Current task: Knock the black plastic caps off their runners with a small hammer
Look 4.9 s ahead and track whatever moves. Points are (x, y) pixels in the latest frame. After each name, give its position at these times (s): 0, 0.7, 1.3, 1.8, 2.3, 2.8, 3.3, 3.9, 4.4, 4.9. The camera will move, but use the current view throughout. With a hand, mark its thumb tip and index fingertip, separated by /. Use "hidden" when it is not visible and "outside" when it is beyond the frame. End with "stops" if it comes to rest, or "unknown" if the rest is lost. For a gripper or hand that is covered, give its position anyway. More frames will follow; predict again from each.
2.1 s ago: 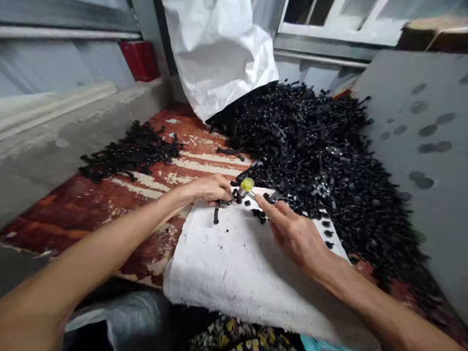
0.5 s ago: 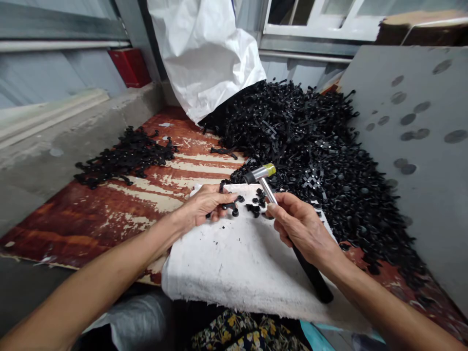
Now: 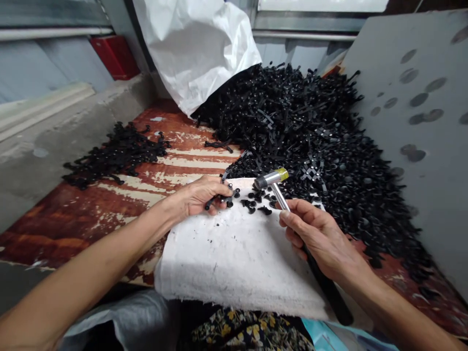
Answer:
small hammer with yellow tip and black handle: (287, 212) (286, 214) (285, 214) (283, 215) (267, 196) (255, 196) (284, 196) (304, 213) (301, 213) (299, 212)
black plastic runner with caps: (222, 198) (227, 196) (226, 196) (227, 195) (225, 196) (225, 196) (223, 199) (240, 208) stops
left hand: (233, 195)/(230, 191) (229, 192)/(228, 193) (228, 192)/(227, 194) (229, 192)/(226, 193) (228, 192)/(228, 189) (229, 194)/(226, 192) (230, 189)/(224, 191) (257, 199)/(238, 203) (256, 196)/(238, 203) (248, 198)/(231, 202)
right hand: (278, 211)/(280, 216) (278, 212)/(279, 217) (278, 212)/(276, 216) (278, 213)/(275, 219) (277, 209)/(259, 184) (274, 212)/(251, 190) (291, 209)/(272, 180) (313, 224)/(296, 200) (308, 225)/(292, 199) (306, 224)/(289, 199)

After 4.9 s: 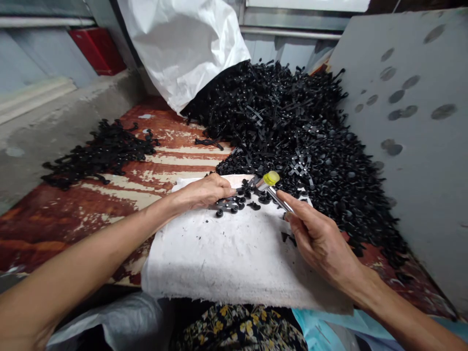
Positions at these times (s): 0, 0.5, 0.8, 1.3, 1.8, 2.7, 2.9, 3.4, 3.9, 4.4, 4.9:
small hammer with yellow tip and black handle: (285, 206) (274, 195) (277, 193) (275, 193) (285, 215) (286, 225) (272, 228) (268, 224) (272, 224) stops
black plastic runner with caps: (227, 204) (226, 201) (227, 200) (226, 201) (213, 193) (240, 223) (224, 237) (226, 220) (225, 215) (229, 220) (231, 223)
left hand: (237, 194)/(220, 199) (234, 192)/(220, 197) (235, 191)/(220, 197) (234, 192)/(218, 197) (223, 186)/(218, 185) (228, 208)/(217, 220) (239, 216)/(225, 231) (238, 210)/(229, 217) (238, 207)/(226, 214) (244, 215)/(225, 223) (248, 218)/(231, 223)
right hand: (292, 218)/(276, 194) (282, 207)/(265, 184) (282, 207)/(263, 178) (282, 209)/(261, 180) (283, 214)/(272, 197) (266, 215)/(274, 215) (254, 225)/(261, 226) (256, 222)/(256, 225) (262, 222)/(263, 227) (263, 221)/(267, 226) (265, 221)/(268, 224)

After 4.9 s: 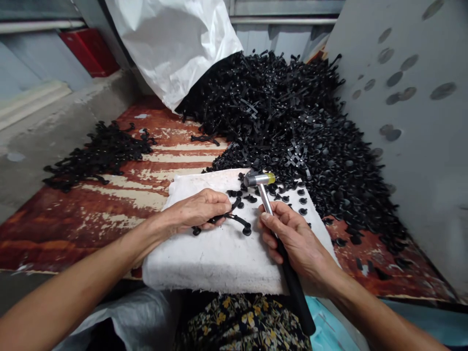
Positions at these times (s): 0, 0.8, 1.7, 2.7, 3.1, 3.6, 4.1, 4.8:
small hammer with yellow tip and black handle: (270, 215) (270, 216) (270, 215) (266, 205) (291, 211) (296, 219) (310, 242) (318, 245)
black plastic runner with caps: (226, 215) (227, 218) (227, 218) (228, 215) (230, 217) (216, 206) (187, 188) (148, 163)
left hand: (242, 210)/(226, 216) (240, 212)/(227, 219) (242, 213)/(225, 220) (233, 213)/(218, 220) (232, 214)/(218, 221) (219, 198)/(210, 204) unknown
right hand: (259, 212)/(263, 215) (259, 212)/(263, 216) (258, 212)/(263, 216) (284, 230)/(257, 198) (288, 223)/(265, 187) (293, 226)/(279, 198) (308, 226)/(297, 208) (315, 229)/(300, 221)

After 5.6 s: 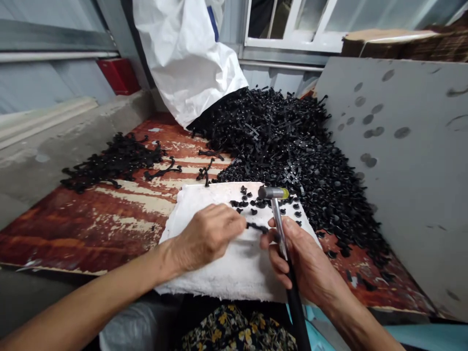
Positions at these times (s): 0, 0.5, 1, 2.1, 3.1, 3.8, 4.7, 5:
small hammer with yellow tip and black handle: (282, 244) (273, 247) (272, 250) (274, 223) (282, 239) (281, 239) (261, 215) (263, 213)
black plastic runner with square centre: (254, 227) (252, 233) (250, 241) (220, 224) (224, 220) (223, 221) (228, 226) (230, 229)
left hand: (235, 222)/(241, 228) (231, 237)/(240, 243) (233, 251)/(239, 253) (227, 220)/(217, 230) (226, 215)/(225, 221) (227, 216)/(222, 224) (227, 222)/(226, 232) (229, 226)/(230, 234)
right hand: (279, 221)/(271, 229) (258, 239)/(263, 242) (257, 244)/(262, 252) (274, 233)/(263, 212) (283, 245)/(275, 223) (282, 245)/(273, 223) (273, 230)/(253, 206) (275, 230)/(254, 203)

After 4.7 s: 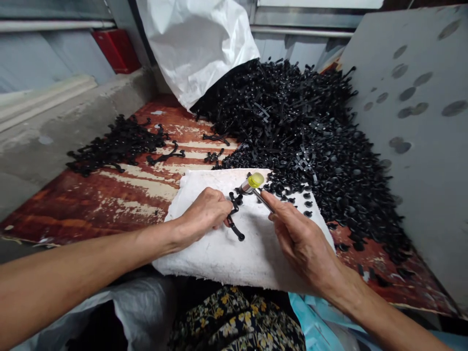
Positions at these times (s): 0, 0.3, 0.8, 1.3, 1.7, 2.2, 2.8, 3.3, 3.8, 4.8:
small hammer with yellow tip and black handle: (268, 203) (270, 201) (263, 203) (258, 203) (283, 206) (318, 236) (320, 237) (320, 237) (319, 238) (291, 207)
black plastic runner with square centre: (231, 214) (234, 216) (235, 218) (232, 216) (231, 214) (243, 215) (249, 212) stops
left hand: (231, 209)/(228, 219) (232, 213)/(233, 222) (234, 215)/(234, 224) (232, 214)/(230, 222) (233, 209)/(231, 218) (250, 210)/(241, 218) (256, 207)/(244, 215) (256, 208)/(245, 215) (254, 209)/(244, 215) (248, 210)/(243, 214)
right hand: (280, 219)/(259, 192) (282, 219)/(260, 190) (283, 222)/(258, 193) (283, 224)/(257, 194) (304, 228)/(281, 202) (319, 243)/(306, 215) (320, 243)/(308, 216) (319, 243)/(307, 214) (319, 245)/(307, 216) (313, 231)/(289, 197)

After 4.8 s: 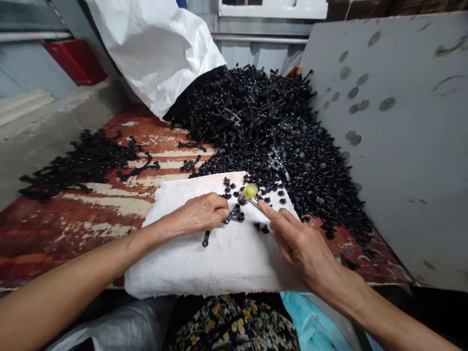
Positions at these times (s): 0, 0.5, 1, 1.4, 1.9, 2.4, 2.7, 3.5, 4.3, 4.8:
small hammer with yellow tip and black handle: (262, 210) (258, 209) (270, 230) (269, 247) (288, 242) (306, 240) (308, 249) stops
black plastic runner with square centre: (222, 218) (221, 218) (239, 235) (240, 247) (232, 247) (239, 244) (243, 239) stops
left hand: (225, 217)/(219, 222) (224, 215)/(218, 223) (236, 232)/(239, 215) (235, 231)/(228, 245) (233, 232)/(224, 238) (250, 230)/(240, 242) (254, 228)/(244, 237) (254, 226)/(243, 239) stops
right hand: (283, 231)/(258, 200) (281, 231)/(255, 200) (255, 231)/(251, 222) (258, 243)/(252, 234) (299, 252)/(281, 233) (307, 243)/(295, 231) (309, 253)/(299, 241) stops

